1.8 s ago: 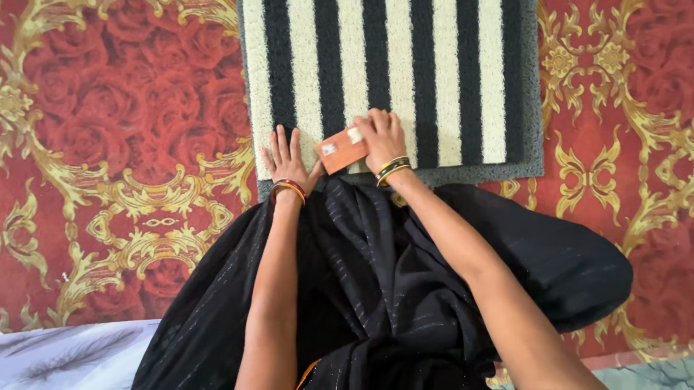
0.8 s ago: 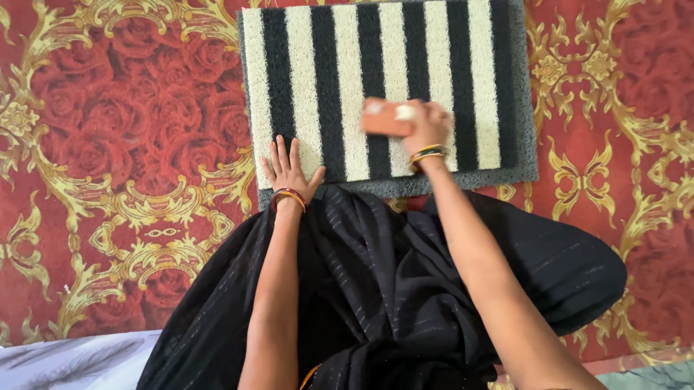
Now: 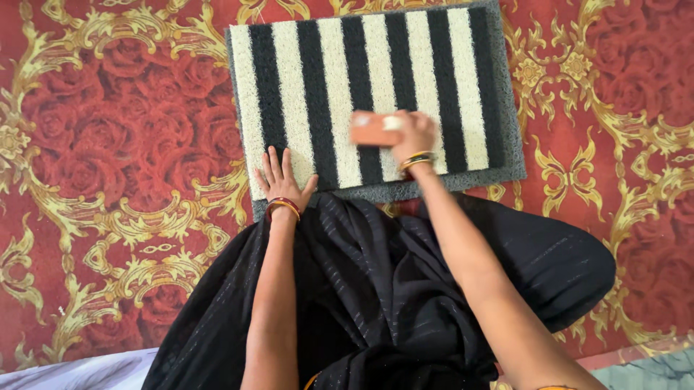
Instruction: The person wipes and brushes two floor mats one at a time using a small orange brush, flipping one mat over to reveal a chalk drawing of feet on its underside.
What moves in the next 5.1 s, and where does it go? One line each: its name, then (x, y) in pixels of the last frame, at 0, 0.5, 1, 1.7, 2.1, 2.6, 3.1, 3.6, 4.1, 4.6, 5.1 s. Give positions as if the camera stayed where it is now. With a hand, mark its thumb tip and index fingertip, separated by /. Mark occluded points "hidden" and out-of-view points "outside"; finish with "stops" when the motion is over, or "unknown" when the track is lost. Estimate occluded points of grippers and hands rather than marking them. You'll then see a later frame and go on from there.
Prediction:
orange scrub brush: (378, 130) (357, 142) (418, 112) (387, 114) (409, 111) (430, 95) (340, 128) (460, 100) (432, 106) (462, 75) (356, 90)
left hand: (316, 178)/(283, 149) (317, 178)/(284, 148) (317, 178)/(284, 148) (319, 178)/(289, 149) (320, 177)/(288, 148) (320, 177)/(288, 147) (317, 175)/(288, 146) (327, 163)/(296, 134) (334, 167)/(301, 130) (343, 170)/(294, 126) (348, 178)/(295, 127)
right hand: (400, 136)/(396, 116) (379, 158)/(379, 130) (429, 134)/(439, 112) (385, 146)/(407, 116) (399, 140)/(431, 119) (414, 122)/(446, 101) (344, 155)/(356, 127) (434, 128)/(473, 105) (413, 122)/(437, 107) (443, 101)/(465, 78) (358, 119)/(359, 96)

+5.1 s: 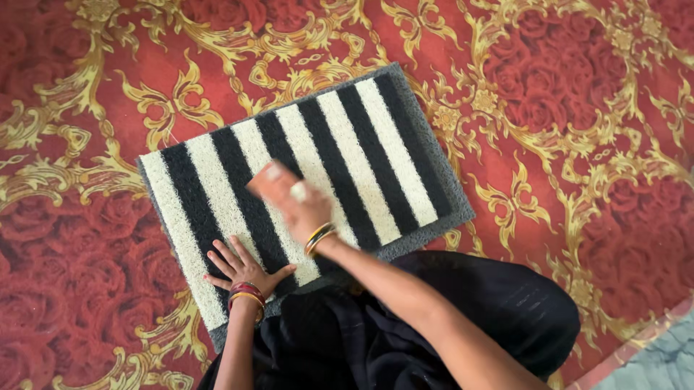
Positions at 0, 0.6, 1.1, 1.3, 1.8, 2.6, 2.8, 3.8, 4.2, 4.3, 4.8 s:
orange scrub brush: (276, 186) (386, 96) (205, 196) (324, 130) (382, 174) (412, 196) (339, 225) (326, 207) (289, 224) (289, 223) (270, 196)
left hand: (297, 269)/(228, 238) (298, 268)/(230, 239) (298, 276)/(235, 245) (300, 276)/(232, 243) (297, 275)/(232, 241) (298, 299)/(250, 242) (300, 293)/(254, 241) (341, 237)/(319, 201) (278, 259)/(276, 209) (279, 261)/(274, 207) (270, 230)/(246, 191)
right hand: (288, 212)/(281, 191) (369, 120)/(394, 94) (227, 218)/(206, 192) (322, 158)/(324, 130) (369, 195)/(385, 168) (397, 218)/(420, 186) (341, 253)/(342, 222) (370, 231)/(376, 200) (351, 238)/(345, 185) (372, 268)/(349, 207) (328, 371)/(295, 360)

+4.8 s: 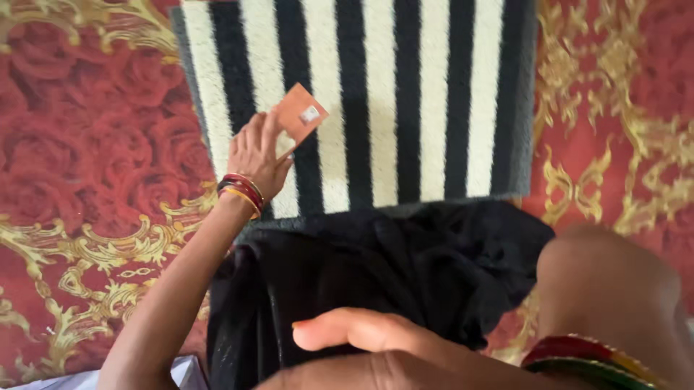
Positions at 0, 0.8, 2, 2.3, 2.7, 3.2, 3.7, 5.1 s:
orange scrub brush: (294, 120) (280, 116) (289, 149) (331, 188) (330, 192) (216, 122) (261, 117) (287, 197)
left hand: (287, 160)/(267, 109) (285, 154)/(259, 112) (296, 182)/(271, 149) (329, 211)/(320, 176) (329, 221)/(327, 185) (248, 151)/(219, 129) (272, 143)/(259, 125) (285, 224)/(295, 196)
right hand: outside/(294, 381) (417, 349)/(392, 291) (359, 136)/(388, 98) (404, 162)/(433, 134) (410, 171)/(421, 139) (414, 169)/(424, 137) (418, 173)/(429, 141) (425, 171)/(437, 140)

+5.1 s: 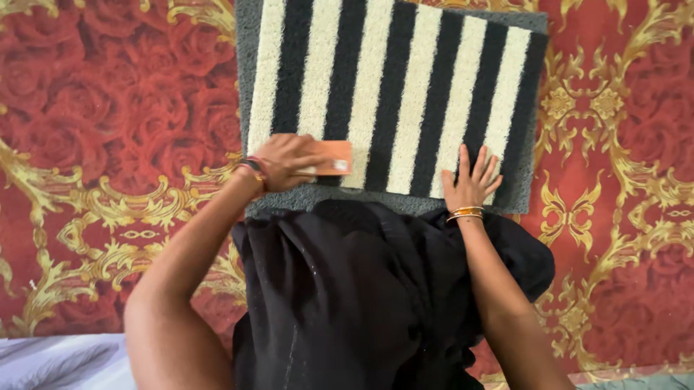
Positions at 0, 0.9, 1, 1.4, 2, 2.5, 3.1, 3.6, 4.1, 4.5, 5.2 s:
orange scrub brush: (324, 158) (365, 159) (367, 165) (365, 175) (510, 162) (388, 173) (439, 156) (505, 158) (368, 172) (528, 137) (467, 76)
left hand: (315, 182)/(332, 159) (346, 179)/(349, 141) (346, 183)/(352, 147) (347, 190)/(361, 154) (349, 192)/(328, 140) (352, 199)/(333, 145) (357, 200)/(338, 148) (357, 201)/(341, 148) (360, 201)/(339, 149) (363, 200)/(345, 147) (368, 196)/(351, 145)
right hand: (445, 173)/(464, 147) (382, 197)/(389, 175) (390, 198)/(393, 181) (368, 201)/(389, 156) (479, 176)/(518, 161) (383, 198)/(407, 167) (423, 180)/(447, 170) (482, 175)/(519, 160) (372, 198)/(386, 166) (496, 154)/(537, 138) (453, 106)/(474, 88)

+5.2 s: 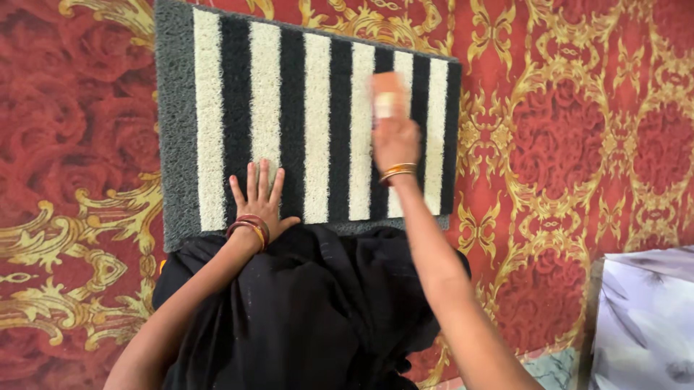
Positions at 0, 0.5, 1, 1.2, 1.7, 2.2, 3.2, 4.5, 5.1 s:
orange scrub brush: (388, 104) (305, 141) (336, 87) (322, 92) (453, 179) (403, 172) (383, 158) (274, 212) (280, 220)
black and white striped mat: (329, 130) (329, 130) (329, 130) (329, 130) (329, 130) (324, 129) hidden outside outside
gray mat with footprint design: (179, 130) (179, 130) (179, 130) (179, 130) (179, 130) (179, 130) (179, 130) (343, 140) (345, 148)
left hand: (298, 220)/(279, 167) (293, 156)/(277, 119) (296, 153)/(281, 116) (297, 155)/(284, 117) (254, 136)/(197, 104) (207, 122)/(200, 117) unknown
right hand: (377, 131)/(394, 115) (316, 172)/(320, 138) (316, 128)/(340, 98) (329, 136)/(338, 97) (425, 199)/(462, 186) (383, 196)/(416, 179) (374, 185)/(402, 158) (300, 211)/(273, 176) (292, 213)/(289, 184)

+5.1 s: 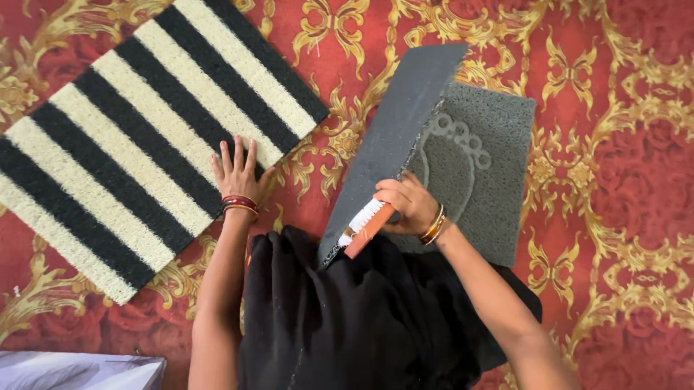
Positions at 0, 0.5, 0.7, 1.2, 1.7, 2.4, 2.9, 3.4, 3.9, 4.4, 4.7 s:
orange scrub brush: (368, 226) (614, 191) (655, 185) (358, 180) (512, 205) (468, 208) (501, 193) (488, 171) (393, 185) (418, 202) (419, 198)
black and white striped mat: (152, 146) (265, 151) (356, 148) (250, 146) (250, 146) hidden hidden hidden hidden hidden hidden
gray mat with footprint design: (434, 163) (538, 173) (594, 183) (411, 168) (395, 145) (365, 143) (388, 147) (390, 139) stops
left hand: (273, 169)/(250, 140) (359, 187)/(360, 172) (407, 209)/(413, 194) (375, 257)/(387, 237) (278, 137)/(249, 122) (241, 154)/(215, 137) (265, 166)/(238, 155) (352, 213)/(332, 163) (359, 222)/(338, 169) stops
right hand: (379, 222)/(379, 194) (553, 167)/(609, 139) (537, 185)/(599, 132) (382, 201)/(376, 157) (489, 214)/(502, 216) (459, 227)/(476, 211) (485, 212)/(501, 201) (467, 190)/(503, 172) (389, 213)/(403, 194) (410, 223)/(426, 214) (413, 223)/(433, 204)

